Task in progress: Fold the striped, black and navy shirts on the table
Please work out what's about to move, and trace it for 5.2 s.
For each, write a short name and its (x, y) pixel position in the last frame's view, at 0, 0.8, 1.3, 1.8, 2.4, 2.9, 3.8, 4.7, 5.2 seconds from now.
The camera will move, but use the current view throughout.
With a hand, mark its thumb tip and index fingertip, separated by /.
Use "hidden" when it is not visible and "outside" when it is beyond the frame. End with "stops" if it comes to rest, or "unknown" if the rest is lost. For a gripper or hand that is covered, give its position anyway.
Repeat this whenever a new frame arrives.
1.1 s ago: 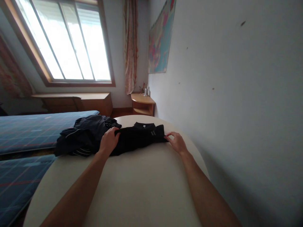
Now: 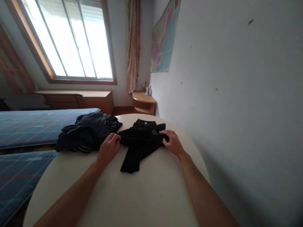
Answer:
black polo shirt: (141, 141) (139, 145) (137, 147) (133, 146) (134, 144) (137, 144) (138, 156) (137, 158) (135, 161)
left hand: (119, 141)/(121, 140) (110, 137)/(112, 135) (115, 143)/(111, 134) (105, 136)/(107, 133) (103, 142)/(103, 131) (133, 162)/(135, 161) (144, 183)/(149, 176) (147, 194)/(159, 179) (153, 193)/(163, 174)
right hand: (164, 139)/(160, 133) (168, 134)/(166, 133) (153, 151)/(150, 147) (161, 139)/(159, 138) (174, 134)/(171, 135) (169, 137)/(168, 137) (163, 137)/(165, 136) (167, 136)/(165, 131) (154, 139)/(152, 139)

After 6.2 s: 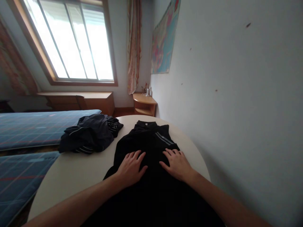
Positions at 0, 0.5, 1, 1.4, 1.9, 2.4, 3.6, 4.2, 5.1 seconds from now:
black polo shirt: (150, 170) (147, 165) (145, 161) (144, 164) (144, 162) (146, 162) (148, 165) (147, 163) (147, 162)
left hand: (146, 166)/(146, 153) (138, 138)/(137, 133) (134, 134)/(135, 127) (137, 143)/(136, 137) (138, 137)/(135, 132) (136, 138)/(137, 135) (132, 152)/(129, 143) (132, 137)/(130, 134) (140, 139)/(137, 133)
right hand: (160, 162)/(162, 153) (152, 139)/(155, 134) (153, 132)/(153, 128) (151, 137)/(153, 133) (148, 136)/(151, 130) (152, 135)/(152, 132) (160, 139)/(160, 134) (158, 140)/(159, 134) (159, 136)/(161, 131)

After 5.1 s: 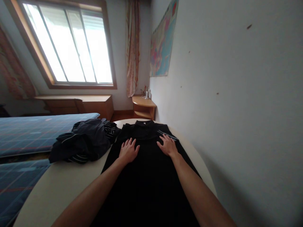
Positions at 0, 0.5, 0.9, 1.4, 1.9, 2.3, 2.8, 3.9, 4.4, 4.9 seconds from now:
black polo shirt: (146, 170) (144, 173) (145, 169) (146, 165) (146, 164) (146, 162) (146, 159) (147, 163) stops
left hand: (138, 145)/(135, 139) (136, 153)/(134, 144) (142, 143)/(142, 136) (147, 144)/(148, 136) (150, 146)/(150, 137) (150, 147)/(151, 138) (145, 138)/(144, 131) (145, 136)/(139, 130) (147, 134)/(145, 129) (153, 141)/(152, 135)
right hand: (158, 142)/(160, 136) (157, 147)/(161, 140) (154, 143)/(154, 137) (162, 136)/(164, 128) (161, 131)/(160, 132) (157, 135)/(163, 132) (153, 129)/(157, 127) (154, 137)/(158, 131) (156, 136)/(157, 132) (157, 135)/(157, 133)

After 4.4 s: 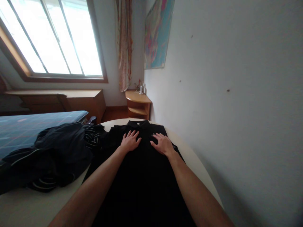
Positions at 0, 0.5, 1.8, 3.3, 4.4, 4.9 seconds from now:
black polo shirt: (141, 173) (140, 175) (140, 183) (140, 180) (139, 183) (137, 183)
left hand: (141, 138)/(139, 132) (148, 148)/(147, 139) (149, 152)/(148, 143) (150, 155)/(152, 144) (151, 154)/(153, 144) (147, 146)/(149, 140)
right hand: (151, 142)/(153, 135) (152, 140)/(153, 137) (159, 146)/(159, 147) (170, 141)/(172, 142) (158, 138)/(161, 138) (151, 151)/(150, 146)

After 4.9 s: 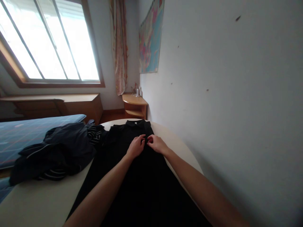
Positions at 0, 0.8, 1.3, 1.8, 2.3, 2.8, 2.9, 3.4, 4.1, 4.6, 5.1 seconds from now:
black polo shirt: (136, 172) (136, 173) (134, 175) (134, 173) (136, 171) (132, 170) (131, 171) (128, 175) (127, 176) (129, 180) (131, 179)
left hand: (144, 141)/(146, 136) (138, 142)/(144, 141) (135, 147)/(136, 139) (140, 146)/(143, 140) (140, 146)/(145, 144) (149, 187)/(154, 186) (151, 193)/(156, 191) (152, 225)/(169, 207) outside/(178, 225) outside (152, 199)/(160, 183)
right hand: (148, 144)/(147, 140) (145, 156)/(143, 150) (141, 163)/(141, 155) (143, 158)/(141, 152) (149, 160)/(149, 153) (152, 164)/(156, 174) (151, 160)/(153, 165) (151, 156)/(150, 155) (149, 161)/(146, 154) (149, 155)/(148, 155) (147, 153)/(145, 149)

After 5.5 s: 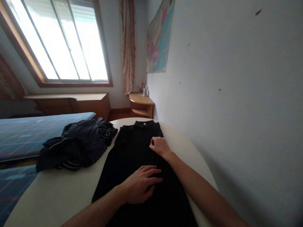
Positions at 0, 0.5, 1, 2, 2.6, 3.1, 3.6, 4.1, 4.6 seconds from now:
black polo shirt: (137, 169) (138, 167) (138, 166) (137, 161) (139, 170) (138, 169) (143, 170) (153, 170) (152, 170)
left hand: (152, 189)/(164, 183) (157, 186)/(160, 189) (157, 175)/(161, 164) (156, 176)/(160, 157) (155, 171)/(155, 155) outside/(170, 204) outside/(184, 208) (148, 156)/(152, 148) (121, 143)/(121, 137)
right hand: (151, 143)/(151, 144) (152, 143)/(148, 142) (151, 146)/(147, 139) (150, 126)/(153, 122) (152, 134)/(155, 131) (150, 136)/(153, 132) (155, 136)/(158, 131) (162, 136)/(165, 131) (162, 136)/(166, 132)

